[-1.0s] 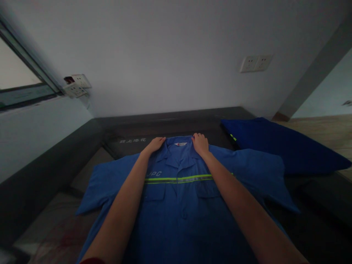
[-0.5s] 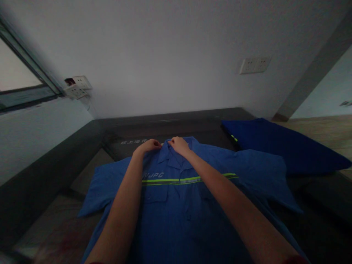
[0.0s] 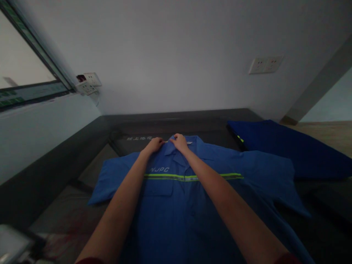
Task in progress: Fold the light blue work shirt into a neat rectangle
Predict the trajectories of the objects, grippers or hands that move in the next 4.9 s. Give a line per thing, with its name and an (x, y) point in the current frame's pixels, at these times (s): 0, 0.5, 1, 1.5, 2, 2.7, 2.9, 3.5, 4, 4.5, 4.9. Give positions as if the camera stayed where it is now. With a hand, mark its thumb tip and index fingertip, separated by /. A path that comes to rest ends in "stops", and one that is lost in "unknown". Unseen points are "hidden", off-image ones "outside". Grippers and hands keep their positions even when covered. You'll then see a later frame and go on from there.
left hand: (164, 142)/(163, 145) (164, 143)/(163, 144) (163, 145)/(162, 142) (127, 154)/(127, 154) (114, 160)/(111, 162) (122, 150)/(122, 145) (148, 148)/(149, 142) (182, 154)/(179, 144) (178, 151)/(177, 138) (163, 143)/(162, 144) (166, 142)/(165, 143)
right hand: (171, 140)/(173, 140) (170, 145)/(173, 141) (173, 147)/(175, 140) (168, 150)/(167, 146) (169, 153)/(168, 145) (169, 148)/(168, 142) (184, 134)/(181, 131) (199, 150)/(200, 142) (199, 151)/(200, 142) (205, 143)/(206, 143) (204, 143)/(205, 142)

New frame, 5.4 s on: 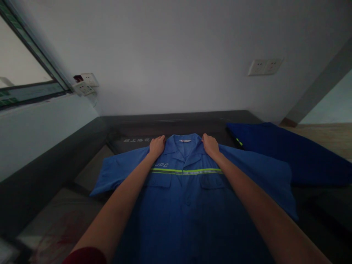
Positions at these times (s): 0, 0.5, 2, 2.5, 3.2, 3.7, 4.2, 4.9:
light blue work shirt: (186, 199) (188, 188) (186, 198) (186, 198) (184, 198) (185, 199) (186, 199) (182, 200)
left hand: (165, 140)/(165, 140) (166, 135)/(167, 136) (144, 138)/(145, 130) (116, 154)/(110, 159) (117, 138)/(116, 136) (154, 146)/(154, 143) (138, 159)/(140, 156) (125, 178)/(126, 175)
right hand: (203, 140)/(203, 139) (202, 135)/(202, 135) (190, 138)/(190, 136) (142, 156)/(148, 145) (129, 171)/(143, 148) unknown

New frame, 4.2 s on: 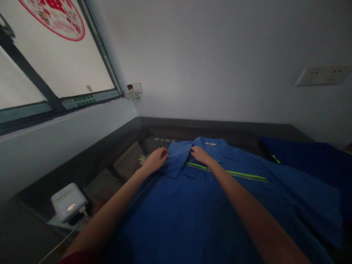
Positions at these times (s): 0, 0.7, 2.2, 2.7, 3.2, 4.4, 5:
light blue work shirt: (209, 202) (206, 202) (200, 201) (202, 202) (202, 202) (202, 207) (202, 206)
left hand: (168, 155)/(169, 153) (156, 170)/(156, 167) (151, 167)/(157, 167) (168, 175)/(172, 165) (169, 176)/(172, 165) (149, 173)/(152, 170) (155, 173)/(154, 175)
right hand: (191, 149)/(189, 152) (187, 159)/(185, 152) (175, 134)/(175, 137) (169, 151)/(169, 147) (167, 153)/(168, 146) (173, 174)/(167, 173) (183, 176)/(174, 175)

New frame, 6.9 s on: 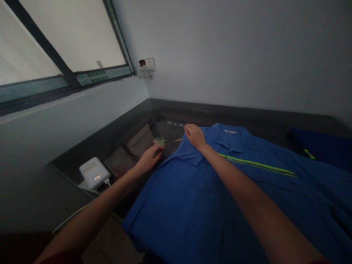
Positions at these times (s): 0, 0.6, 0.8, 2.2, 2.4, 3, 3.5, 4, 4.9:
light blue work shirt: (220, 195) (221, 198) (219, 197) (221, 191) (221, 193) (222, 192) (221, 192) (216, 187) (216, 186)
left hand: (162, 153)/(166, 149) (161, 162)/(163, 156) (161, 163)/(165, 157) (188, 151)/(192, 143) (172, 139)/(176, 133) (171, 155)/(180, 147) (168, 153)/(170, 150) (168, 155)/(172, 151) (165, 151)/(165, 150)
right hand: (185, 130)/(183, 128) (184, 165)/(180, 155) (184, 165)/(180, 155) (194, 174)/(189, 165) (195, 174)/(189, 165) (196, 172)/(192, 164) (196, 167)/(191, 160) (189, 128)/(188, 126) (185, 125)/(183, 126)

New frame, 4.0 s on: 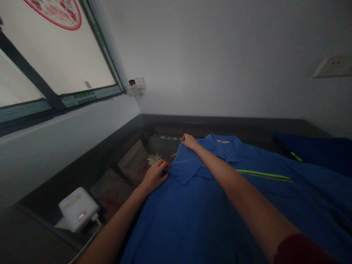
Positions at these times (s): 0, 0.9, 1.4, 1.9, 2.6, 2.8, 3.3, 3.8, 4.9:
left hand: (165, 174)/(169, 169) (162, 170)/(161, 169) (165, 167)/(171, 162) (179, 170)/(178, 159) (179, 171)/(180, 159) (179, 171)/(180, 161) (180, 173)/(183, 162) (179, 171)/(181, 159) (175, 162)/(176, 153)
right hand: (184, 142)/(182, 140) (179, 139)/(177, 140) (183, 136)/(180, 136) (175, 151)/(174, 145) (182, 142)/(179, 140) (183, 141)/(181, 140) (180, 141)/(178, 140) (181, 135)/(179, 136) (181, 149)/(178, 143)

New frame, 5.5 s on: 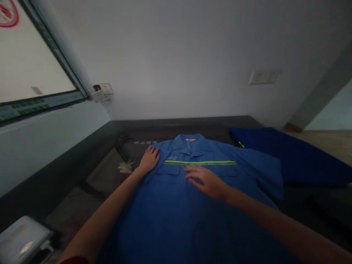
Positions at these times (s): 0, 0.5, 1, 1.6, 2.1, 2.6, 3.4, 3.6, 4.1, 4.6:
light blue work shirt: (193, 197) (193, 197) (193, 188) (193, 189) (194, 190) (195, 190) (189, 188) (187, 189) (185, 189) (183, 186)
left hand: (159, 155)/(160, 149) (158, 154)/(156, 146) (235, 144)/(240, 139) (269, 161)/(271, 158) (267, 140)/(271, 138) (258, 132)/(262, 129) (216, 147)/(222, 149) (208, 149)/(215, 152) (231, 147)/(227, 147) (233, 146)/(230, 144)
right hand: (190, 179)/(184, 180) (255, 178)/(246, 177) (283, 183)/(288, 193) (272, 194)/(277, 195) (281, 178)/(283, 177) (285, 166)/(284, 165) (257, 178)/(247, 170) (255, 184)/(242, 174) (259, 183)/(261, 179) (264, 181)/(258, 177)

